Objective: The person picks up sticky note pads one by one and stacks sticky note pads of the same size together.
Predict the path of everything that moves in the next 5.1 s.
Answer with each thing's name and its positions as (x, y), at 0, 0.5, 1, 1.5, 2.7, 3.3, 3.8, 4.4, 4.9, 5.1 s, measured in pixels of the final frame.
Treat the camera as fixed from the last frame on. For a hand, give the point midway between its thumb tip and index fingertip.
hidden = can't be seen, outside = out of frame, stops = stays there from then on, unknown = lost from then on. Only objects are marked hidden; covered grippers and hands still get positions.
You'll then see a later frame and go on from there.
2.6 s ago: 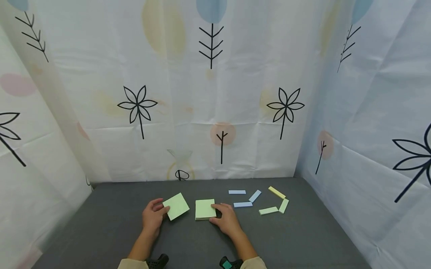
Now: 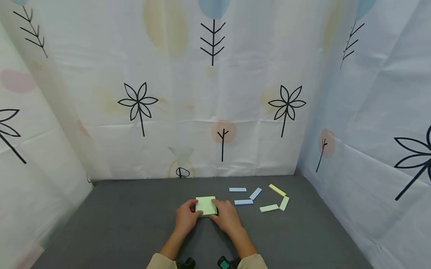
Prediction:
light green square sticky note pad: (206, 205) (206, 205) (206, 205) (206, 205) (203, 197) (203, 192) stops
stack of green square sticky note pads: (206, 210) (206, 209) (206, 209) (206, 209) (203, 200) (203, 195) stops
left hand: (198, 208) (199, 214) (198, 217) (199, 216) (195, 206) stops
right hand: (210, 210) (209, 211) (210, 212) (212, 213) (209, 204) (208, 199) (210, 200) (218, 205) (235, 207) (239, 209)

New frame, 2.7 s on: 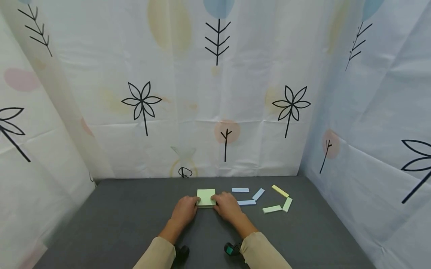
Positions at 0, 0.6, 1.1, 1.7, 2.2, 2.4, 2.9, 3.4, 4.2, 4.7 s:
narrow blue sticky note pad: (246, 203) (246, 203) (246, 203) (246, 203) (246, 203) (246, 203) (243, 203) (232, 204) (228, 208) (228, 208)
right hand: (212, 205) (211, 199) (212, 200) (221, 206) (238, 207) (242, 210) (241, 211) (232, 209) (226, 215) (226, 215)

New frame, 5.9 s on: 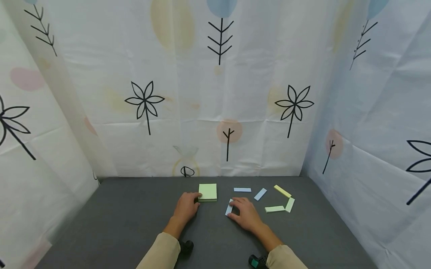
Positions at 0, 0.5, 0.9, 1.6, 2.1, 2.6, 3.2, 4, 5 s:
left hand: (199, 202) (199, 202) (199, 201) (199, 199) (202, 201) (215, 211) (222, 216) stops
right hand: (228, 211) (223, 212) (223, 213) (223, 213) (226, 207) (231, 205) (233, 206) (233, 205) (236, 196)

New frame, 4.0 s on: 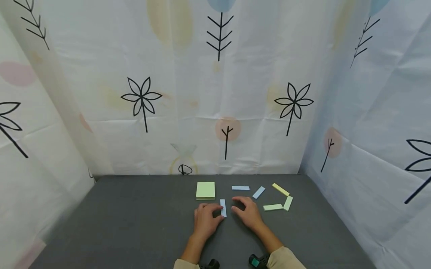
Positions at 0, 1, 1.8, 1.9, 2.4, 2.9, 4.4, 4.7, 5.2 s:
narrow blue sticky note pad: (240, 188) (240, 188) (237, 188) (237, 189) (238, 195) stops
right hand: (231, 204) (234, 194) (233, 193) (233, 194) (234, 200) (234, 201) (239, 196) stops

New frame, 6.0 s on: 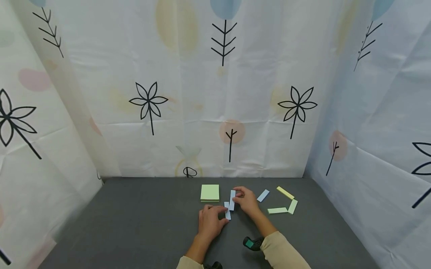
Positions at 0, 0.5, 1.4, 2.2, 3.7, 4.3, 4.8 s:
narrow blue sticky note pad: (232, 200) (230, 202) (228, 208) stops
right hand: (233, 196) (230, 197) (226, 202) (226, 203) (240, 200) (256, 197) (260, 197)

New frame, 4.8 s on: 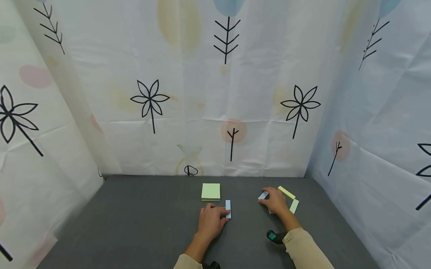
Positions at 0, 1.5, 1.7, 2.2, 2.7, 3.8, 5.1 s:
narrow blue sticky note pad: (263, 196) (248, 199) (248, 199) (248, 198) (249, 197) (238, 195) (229, 200)
right hand: (261, 196) (246, 202) (246, 202) (247, 198) (249, 197) (240, 193) (229, 198)

